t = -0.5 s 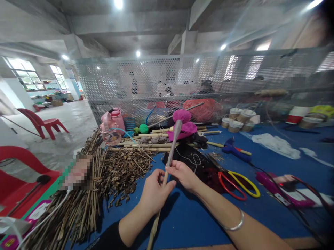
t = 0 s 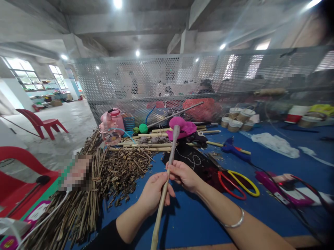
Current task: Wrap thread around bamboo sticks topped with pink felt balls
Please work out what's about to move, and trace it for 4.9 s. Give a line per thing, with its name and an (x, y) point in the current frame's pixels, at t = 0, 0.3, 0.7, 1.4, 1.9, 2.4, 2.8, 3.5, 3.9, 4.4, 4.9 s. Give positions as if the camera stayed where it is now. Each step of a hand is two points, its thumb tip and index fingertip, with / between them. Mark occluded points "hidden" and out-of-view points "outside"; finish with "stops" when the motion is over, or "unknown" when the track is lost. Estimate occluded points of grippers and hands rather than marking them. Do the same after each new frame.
left hand: (170, 171)/(174, 179) (172, 175)/(168, 180) (170, 173)/(170, 177) (166, 170)/(172, 174) (168, 176)/(166, 167) (165, 171)/(164, 172) (163, 168)/(164, 173) (161, 169)/(163, 173) (162, 169)/(163, 174) (161, 167)/(163, 173) (158, 168)/(160, 171)
right hand: (167, 165)/(167, 169) (168, 165)/(166, 168) (167, 165)/(167, 168) (171, 165)/(167, 166) (168, 165)/(168, 169) (165, 167)/(168, 172) (164, 168)/(169, 174) (162, 171)/(168, 176) (162, 171)/(169, 176) (164, 170)/(169, 175) (165, 169)/(170, 174)

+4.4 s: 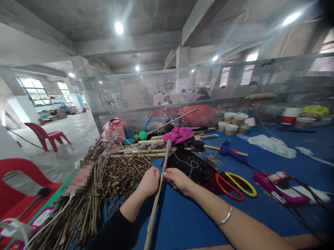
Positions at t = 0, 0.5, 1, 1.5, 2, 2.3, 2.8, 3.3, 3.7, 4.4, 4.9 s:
bamboo stick topped with pink felt ball: (162, 176) (163, 176) (163, 177) (164, 175) (168, 173) (170, 170) (169, 170) (168, 170) (167, 171) (168, 173) (170, 172)
left hand: (159, 170)/(161, 177) (156, 172)/(159, 175) (158, 170)/(158, 179) (167, 172)/(166, 183) (174, 177)/(170, 181) (171, 173)/(174, 178) (172, 173)/(172, 177) (172, 175)/(167, 176) (167, 169)/(168, 174) (174, 178)/(169, 178) (170, 174)/(174, 180)
right hand: (161, 172)/(166, 178) (162, 171)/(167, 177) (162, 172)/(167, 177) (164, 167)/(167, 173) (166, 164)/(169, 167) (171, 162)/(168, 163) (169, 163)/(168, 166) stops

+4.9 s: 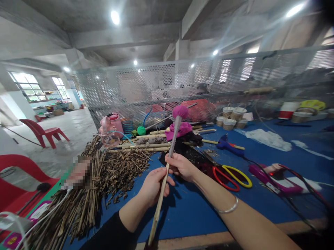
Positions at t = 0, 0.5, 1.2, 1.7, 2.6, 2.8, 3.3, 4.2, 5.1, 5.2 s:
left hand: (168, 167)/(172, 173) (168, 166)/(168, 170) (169, 166)/(167, 169) (170, 168)/(166, 170) (168, 167)/(170, 171) (168, 167)/(170, 170) (175, 134)/(172, 142) (174, 169)/(170, 173) (169, 164)/(172, 169) (170, 165)/(171, 170)
right hand: (165, 157)/(167, 161) (168, 158)/(167, 158) (167, 159)/(167, 159) (166, 159)/(166, 159) (166, 161)/(166, 162) (165, 160)/(167, 162) (162, 167)/(166, 169) (168, 164)/(166, 163) (169, 157)/(167, 159) (168, 158)/(168, 160)

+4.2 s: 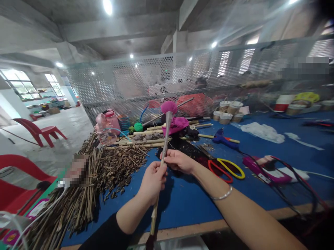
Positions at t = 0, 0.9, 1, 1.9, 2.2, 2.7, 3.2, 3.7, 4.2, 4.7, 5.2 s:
left hand: (169, 163)/(166, 168) (164, 159)/(168, 164) (165, 160)/(166, 165) (163, 158)/(167, 164) (167, 161)/(163, 163) (167, 161)/(163, 166) (167, 162)/(162, 164) (165, 161)/(167, 164) (164, 160)/(168, 165) (163, 160)/(169, 167) (167, 169)/(160, 171)

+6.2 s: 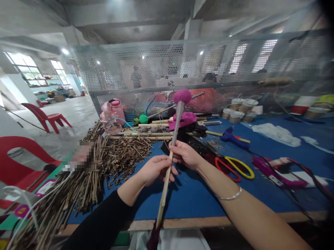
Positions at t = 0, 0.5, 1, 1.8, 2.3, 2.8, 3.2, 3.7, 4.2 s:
bamboo stick topped with pink felt ball: (171, 154) (171, 157) (167, 156) (162, 158) (161, 161) (162, 157) (161, 158) (161, 158) (169, 152)
left hand: (174, 160)/(176, 163) (174, 158)/(170, 153) (173, 138)/(169, 140) (163, 122)/(162, 132) (167, 124)/(165, 127) (167, 108)/(164, 110) (158, 93)/(159, 97) (168, 95)/(163, 100) (166, 114)/(163, 112)
right hand: (170, 146)/(172, 148) (169, 146)/(169, 148) (162, 154)/(165, 155) (160, 158)/(163, 161) (158, 160)/(163, 163) (159, 159)/(163, 163) (157, 164)/(161, 166) (158, 167)/(161, 169) (165, 152)/(169, 156)

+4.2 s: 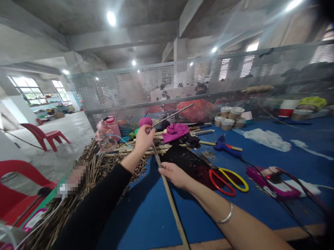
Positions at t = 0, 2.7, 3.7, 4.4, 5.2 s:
bamboo stick topped with pink felt ball: (161, 170) (159, 180) (160, 169) (161, 170) (162, 173)
right hand: (157, 171)/(162, 174) (157, 172)/(160, 174) (158, 169)/(160, 169) stops

